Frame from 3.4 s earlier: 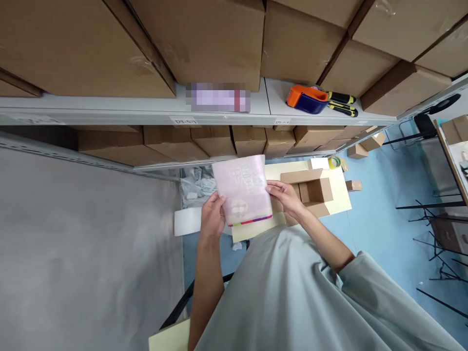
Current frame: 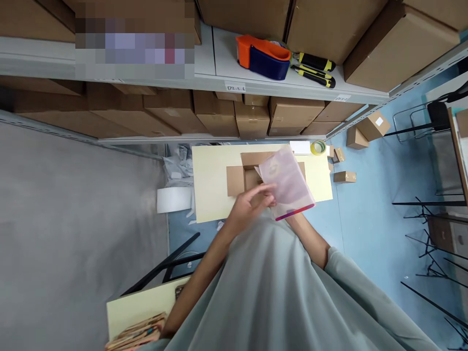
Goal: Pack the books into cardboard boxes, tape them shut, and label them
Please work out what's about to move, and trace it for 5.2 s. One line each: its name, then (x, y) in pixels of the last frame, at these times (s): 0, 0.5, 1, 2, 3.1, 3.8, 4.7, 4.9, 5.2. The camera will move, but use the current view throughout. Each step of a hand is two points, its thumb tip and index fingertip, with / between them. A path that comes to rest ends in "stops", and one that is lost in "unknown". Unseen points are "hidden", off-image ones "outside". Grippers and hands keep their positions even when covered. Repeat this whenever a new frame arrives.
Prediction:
pink book in foam wrap: (286, 182) (283, 185) (279, 179) (268, 170) (273, 173) (273, 173) (273, 173) hidden hidden
small cardboard box: (252, 175) (252, 175) (252, 175) (269, 180) stops
left hand: (268, 193)/(269, 183) (261, 181)/(257, 187) (256, 175)/(260, 174) (255, 203)/(242, 181) (254, 198)/(238, 180) (255, 209)/(254, 186) (250, 184)/(245, 163) (248, 187)/(249, 177) (246, 180)/(247, 178)

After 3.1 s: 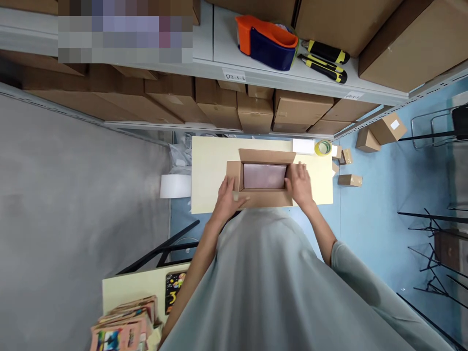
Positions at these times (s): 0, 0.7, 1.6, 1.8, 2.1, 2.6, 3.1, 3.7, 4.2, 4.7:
orange and blue tape dispenser: (266, 43) (266, 43) (266, 43) (266, 43) (266, 43) (266, 43) (266, 43) (261, 39) (261, 38) (264, 175)
left hand: (248, 196)/(234, 176) (249, 208)/(250, 184) (245, 181)/(241, 160) (243, 185)/(245, 175) (241, 177)/(243, 175) (241, 176)/(238, 175) (240, 174)/(238, 175) (241, 173)/(238, 175) (241, 174)/(239, 175) (244, 173)/(242, 172)
right hand: (287, 178)/(291, 165) (283, 211)/(281, 185) (287, 179)/(293, 162) (288, 182)/(289, 176) (289, 177)/(288, 176) (288, 176)/(287, 177) (273, 64)/(282, 57) (256, 55)/(275, 40) (260, 62)/(275, 53) (261, 186)/(277, 181)

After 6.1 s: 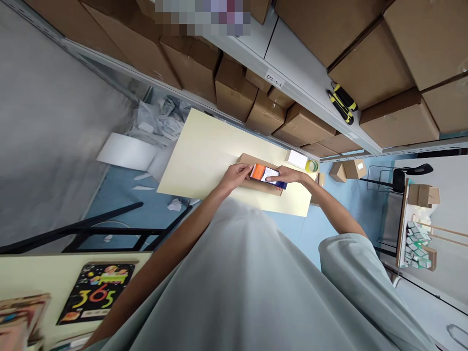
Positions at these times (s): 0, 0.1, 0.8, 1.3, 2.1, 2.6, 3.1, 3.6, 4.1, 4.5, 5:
orange and blue tape dispenser: (268, 176) (268, 176) (269, 176) (269, 178) (275, 185) (272, 189) (286, 187) (282, 180) (278, 177) (278, 179) (277, 183)
left hand: (257, 164)/(254, 171) (257, 164)/(253, 171) (257, 171)/(253, 173) (256, 173)/(256, 174) (259, 174)/(258, 177) (254, 177)/(251, 180) (223, 165)/(219, 166) (229, 165)/(227, 165) (235, 167)/(231, 167) (240, 171)/(236, 168) (233, 173)/(231, 168)
right hand: (266, 183)/(273, 184) (266, 184)/(273, 184) (266, 183)/(274, 184) (266, 186)/(273, 185) (274, 193)/(278, 191) (271, 200)/(279, 195) (282, 195)/(293, 196) (276, 187)/(293, 192) (270, 184)/(286, 188) (268, 186)/(285, 190) (266, 189)/(285, 194)

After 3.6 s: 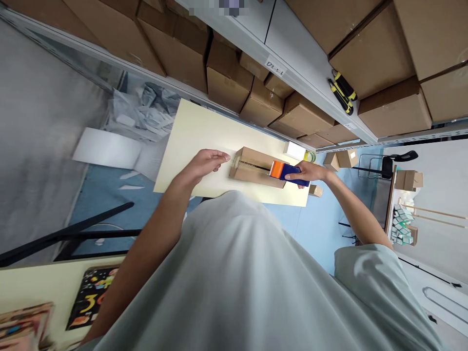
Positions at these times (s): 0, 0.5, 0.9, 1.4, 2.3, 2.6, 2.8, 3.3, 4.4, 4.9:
orange and blue tape dispenser: (287, 173) (282, 170) (282, 172) (281, 176) (288, 174) (310, 178) (308, 179) (300, 178) (313, 123) (301, 59)
left hand: (232, 159)/(229, 159) (237, 162)/(232, 162) (241, 165)/(236, 163) (234, 168)/(231, 163) (264, 183)/(252, 151) (265, 184)/(251, 151) (266, 182)/(251, 151) (261, 182)/(246, 152) (252, 181)/(249, 154) (252, 184)/(252, 155)
right hand: (283, 181)/(297, 185) (275, 177)/(290, 180) (272, 179)/(288, 183) (271, 183)/(289, 187) (283, 181)/(286, 182) (306, 183)/(309, 186) (305, 185)/(308, 187) (294, 184)/(302, 185) (310, 127)/(316, 133) (295, 65)/(309, 69)

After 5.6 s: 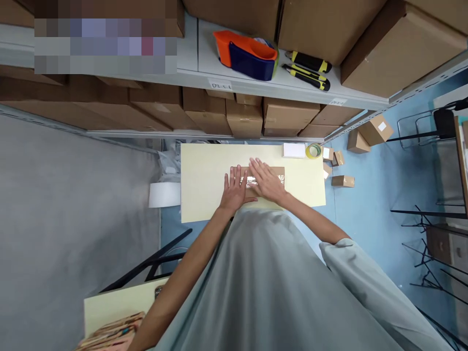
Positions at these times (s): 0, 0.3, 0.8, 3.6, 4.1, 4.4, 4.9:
left hand: (258, 195)/(246, 172) (258, 195)/(250, 174) (260, 198)/(250, 173) (240, 175)/(233, 168) (246, 176)/(233, 167) (248, 180)/(231, 169) (252, 181)/(233, 171)
right hand: (248, 182)/(246, 164) (259, 197)/(257, 182) (277, 192)/(281, 176) (279, 174)/(284, 165) (283, 174)/(286, 166) (279, 177)/(286, 170) (271, 177)/(285, 168)

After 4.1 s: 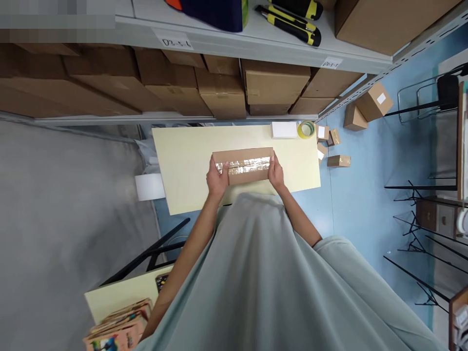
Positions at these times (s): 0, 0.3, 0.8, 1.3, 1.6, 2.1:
left hand: (229, 160)/(214, 151) (233, 165)/(213, 154) (237, 166)/(216, 156) (238, 183)/(219, 162) (234, 185)/(215, 162) (240, 184)/(222, 162)
right hand: (271, 157)/(275, 148) (268, 160)/(275, 152) (258, 160)/(274, 150) (267, 171)/(273, 162) (265, 172)/(270, 164) (272, 173)/(279, 158)

